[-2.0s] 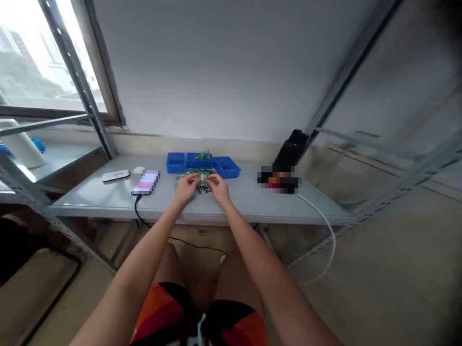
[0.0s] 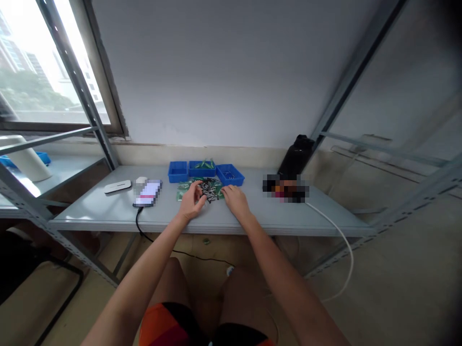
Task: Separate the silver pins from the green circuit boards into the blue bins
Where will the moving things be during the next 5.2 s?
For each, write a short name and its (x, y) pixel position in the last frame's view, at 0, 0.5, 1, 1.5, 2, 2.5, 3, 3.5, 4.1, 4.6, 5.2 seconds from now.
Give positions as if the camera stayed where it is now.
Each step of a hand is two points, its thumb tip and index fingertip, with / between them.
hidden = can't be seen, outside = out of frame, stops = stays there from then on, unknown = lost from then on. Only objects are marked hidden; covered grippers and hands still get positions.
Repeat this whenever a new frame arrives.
left hand: (206, 196)/(204, 184) (207, 193)/(208, 195) (206, 193)/(205, 194) (206, 192)/(203, 182) (205, 193)/(206, 194) (208, 193)/(204, 200) (205, 194)/(210, 193) (206, 194)/(206, 189) (207, 195)/(208, 196) stops
right hand: (223, 191)/(221, 193) (220, 187)/(220, 188) (217, 190)/(220, 198) stops

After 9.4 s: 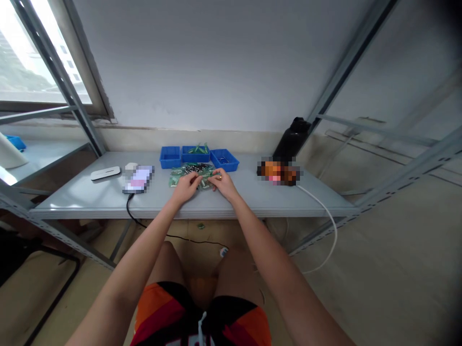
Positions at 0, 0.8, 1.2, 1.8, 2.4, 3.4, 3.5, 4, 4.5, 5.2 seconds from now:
small green circuit board: (206, 177) (205, 177) (204, 179) (205, 176) (204, 175) (201, 142) (206, 146) (205, 146) (197, 152) hidden
left hand: (202, 178)/(198, 184) (200, 177)/(201, 176) (200, 177)/(200, 179) (201, 177)/(201, 179) (199, 179)/(200, 169) (197, 141)/(197, 144) (200, 148)/(200, 150) (188, 150)/(190, 150) (186, 154)/(187, 155) (189, 160)/(192, 161)
right hand: (208, 178)/(212, 175) (207, 180)/(206, 178) (207, 178)/(207, 180) (209, 176)/(205, 174) (206, 179)/(208, 176) (205, 145)/(203, 145) (206, 148)/(203, 149) (211, 144)/(208, 143) (202, 152)/(198, 154) (208, 174)/(207, 171)

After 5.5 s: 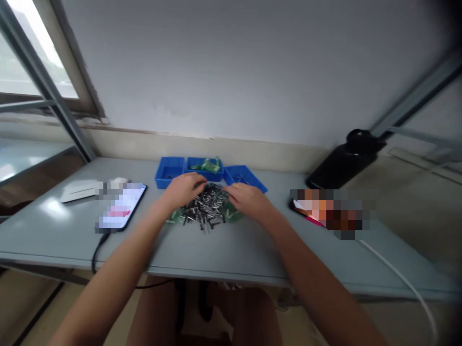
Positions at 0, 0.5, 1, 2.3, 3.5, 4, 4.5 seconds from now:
small green circuit board: (222, 189) (222, 177) (222, 187) (222, 185) (228, 182) stops
left hand: (205, 183)/(208, 183) (214, 178)/(210, 171) (217, 185)/(214, 185) (219, 187)/(219, 172) (223, 191)/(229, 181) (223, 189)/(227, 187) (220, 188)/(228, 187)
right hand: (231, 193)/(224, 194) (232, 179)/(230, 170) (225, 188)/(226, 189) (225, 189)/(226, 183) (234, 185)/(234, 181) (232, 189)/(231, 185) (239, 181)/(234, 186)

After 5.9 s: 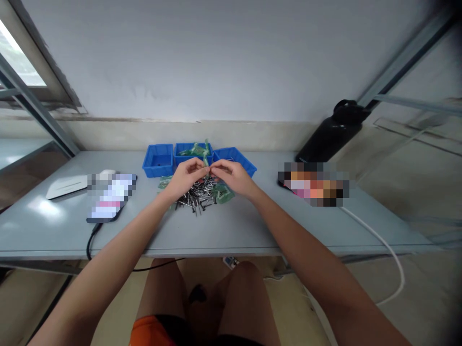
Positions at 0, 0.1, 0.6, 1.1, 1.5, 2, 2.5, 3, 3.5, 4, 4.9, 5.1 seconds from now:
small green circuit board: (209, 170) (210, 163) (212, 164) (213, 166) (211, 168) (212, 169) (210, 168) (205, 164) (209, 167) (208, 171) (189, 125) (191, 141)
left hand: (212, 168)/(205, 172) (208, 163)/(208, 172) (209, 169)/(204, 171) (207, 167)/(204, 169) (213, 175)/(207, 178) (208, 170)/(207, 166) (203, 166)/(202, 166) (203, 167)/(203, 159) (202, 166)/(204, 165) (204, 163)/(207, 170) (182, 130)/(183, 127) (184, 135)/(189, 134)
right hand: (210, 170)/(210, 172) (210, 170)/(208, 171) (213, 170)/(213, 171) (213, 168)/(218, 176) (210, 171)/(210, 165) (212, 169)/(213, 174) (214, 168)/(213, 172) (213, 170)/(209, 168) (213, 172)/(212, 166) (214, 170)/(210, 171) (217, 168)/(211, 162) (217, 167)/(212, 163)

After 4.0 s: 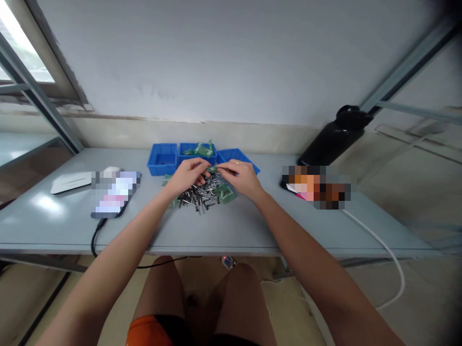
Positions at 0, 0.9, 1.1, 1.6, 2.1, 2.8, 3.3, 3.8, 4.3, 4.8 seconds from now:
small green circuit board: (213, 170) (195, 124) (195, 140) hidden hidden hidden hidden hidden hidden hidden
silver pin: hidden hidden hidden hidden (210, 179) (212, 166) (212, 168) (212, 169) (217, 166) (212, 169)
left hand: (209, 162)/(212, 169) (188, 129)/(189, 126) (189, 134)/(194, 134) (191, 144)/(193, 138) (191, 181)/(194, 182) (205, 171)/(206, 173) (205, 170)/(207, 171) (207, 167)/(208, 170) (211, 177)/(213, 180) (212, 170)/(213, 170)
right hand: (219, 169)/(215, 170) (222, 167)/(215, 161) (222, 166)/(217, 163) (221, 168)/(216, 168) (210, 184)/(206, 181) (219, 165)/(219, 165) (218, 167)/(217, 167) (215, 173)/(213, 175) (220, 167)/(217, 168) (212, 175)/(211, 178)

